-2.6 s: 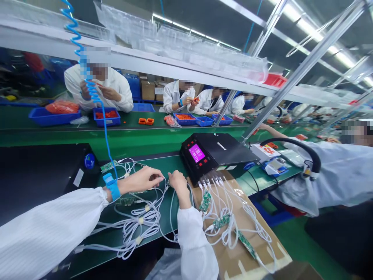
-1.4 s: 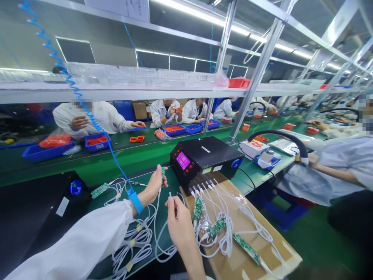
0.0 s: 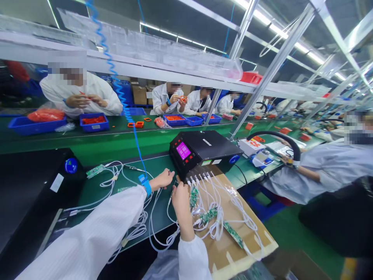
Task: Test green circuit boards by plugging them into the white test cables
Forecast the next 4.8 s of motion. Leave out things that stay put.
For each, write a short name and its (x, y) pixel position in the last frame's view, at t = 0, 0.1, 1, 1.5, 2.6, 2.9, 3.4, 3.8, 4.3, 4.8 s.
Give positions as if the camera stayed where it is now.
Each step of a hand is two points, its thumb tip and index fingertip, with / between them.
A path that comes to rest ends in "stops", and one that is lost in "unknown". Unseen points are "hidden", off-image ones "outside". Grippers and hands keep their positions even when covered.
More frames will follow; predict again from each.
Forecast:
green circuit board: (174, 180) (175, 182) hidden hidden (197, 187) (204, 189) (205, 179) (203, 172) (210, 168) (212, 186)
green circuit board: (194, 198) (194, 198) (194, 198) (194, 198) (204, 201) hidden hidden hidden hidden hidden
green circuit board: (209, 215) (209, 215) (209, 215) (209, 215) (209, 215) (209, 215) (209, 215) (209, 215) (209, 215) (218, 214)
white test cable: (153, 229) (153, 229) (153, 232) (155, 238) (164, 242) hidden hidden hidden hidden hidden
white test cable: (199, 222) (199, 222) (199, 222) (199, 222) (195, 222) (195, 224) (203, 218) (190, 221) (178, 228) (184, 225)
left hand: (176, 172)/(172, 175) (179, 176)/(173, 178) (177, 170)/(175, 176) (164, 164)/(171, 172) (206, 184)/(203, 189) (212, 184)/(211, 191) (213, 174)/(211, 180) (209, 167)/(208, 172) (216, 156)/(212, 162) (227, 187)/(218, 190)
right hand: (177, 188)/(177, 186) (178, 187)/(177, 187) (182, 185)/(177, 192) (171, 197)/(170, 200) (207, 188)/(204, 197) (211, 191)/(207, 202) (213, 206)/(207, 209) (202, 203)/(196, 206) (187, 208)/(183, 201) (214, 216)/(217, 218)

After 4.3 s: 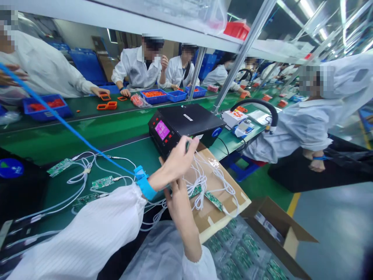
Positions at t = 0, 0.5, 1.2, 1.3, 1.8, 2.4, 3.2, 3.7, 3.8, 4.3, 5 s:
green circuit board: (188, 146) (193, 163) (197, 176) (197, 174) (204, 180) (200, 178) (194, 167) (205, 166) (206, 169) (206, 172) (215, 171)
green circuit board: (195, 191) (199, 189) (202, 192) (203, 192) (213, 194) (206, 193) hidden hidden hidden hidden hidden
green circuit board: (214, 201) (214, 201) (214, 201) (214, 201) (214, 201) (214, 201) (214, 201) (214, 201) (214, 201) (214, 194) (225, 175)
white test cable: (200, 195) (200, 195) (201, 202) (202, 202) (204, 204) (195, 207) (201, 211) (190, 227) (193, 224) (205, 212) (205, 212)
white test cable: (227, 187) (227, 187) (227, 187) (227, 187) (227, 187) (227, 187) (227, 187) (227, 187) (227, 187) (227, 187) (222, 193)
left hand: (193, 131)/(190, 139) (207, 163)/(199, 166) (205, 178)/(202, 180) (205, 177)/(202, 178) (220, 182)/(209, 186) (208, 171)/(204, 179) (201, 161)/(200, 167) (214, 160)/(210, 166) (219, 165)/(213, 173) (219, 169)/(211, 175) (225, 167)/(220, 176)
right hand: (168, 188)/(165, 183) (195, 191)/(198, 191) (217, 193)/(213, 195) (221, 195)/(215, 198) (224, 195)/(218, 198) (211, 190)/(204, 194) (196, 200)/(193, 207) (176, 217)/(183, 204) (176, 265)/(184, 202) (209, 188)/(209, 193) (228, 168)/(222, 176)

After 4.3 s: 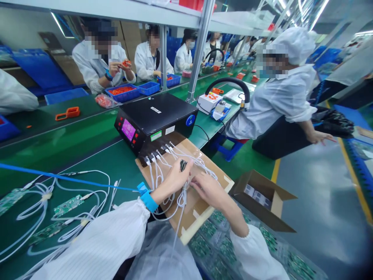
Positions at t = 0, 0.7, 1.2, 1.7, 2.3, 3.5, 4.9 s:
green circuit board: (183, 166) (192, 162) (190, 160) (189, 154) (201, 166) hidden hidden
green circuit board: (195, 185) (201, 164) (199, 165) (199, 162) (205, 176) hidden hidden
white test cable: (209, 173) (202, 183) (203, 183) (200, 176) hidden (204, 180) (204, 180)
left hand: (194, 160)/(189, 166) (199, 155)/(198, 165) (197, 153)/(196, 160) (194, 143)/(194, 150) (218, 156)/(212, 165) (263, 249)/(242, 233) (251, 258)/(232, 244)
right hand: (189, 181)/(191, 185) (201, 157)/(199, 166) (209, 162)/(200, 164) (196, 183)/(195, 192) (235, 187)/(209, 172) (265, 267)/(264, 271) (267, 279)/outside

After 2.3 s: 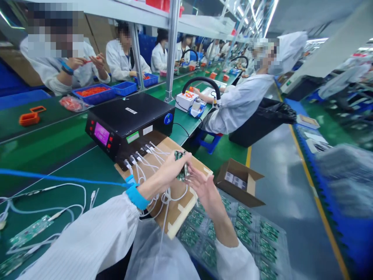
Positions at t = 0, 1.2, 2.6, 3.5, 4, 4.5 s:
bunch of green circuit boards: hidden outside outside outside outside (244, 268)
left hand: (194, 150)/(189, 160) (232, 225)/(218, 216) (220, 234)/(208, 227) (217, 231)/(208, 224) (218, 234)/(209, 226) (220, 236)/(209, 224)
right hand: (209, 176)/(188, 166) (244, 241)/(243, 244) (247, 251)/(246, 252) (247, 273)/(245, 275) outside (243, 252)/(240, 257)

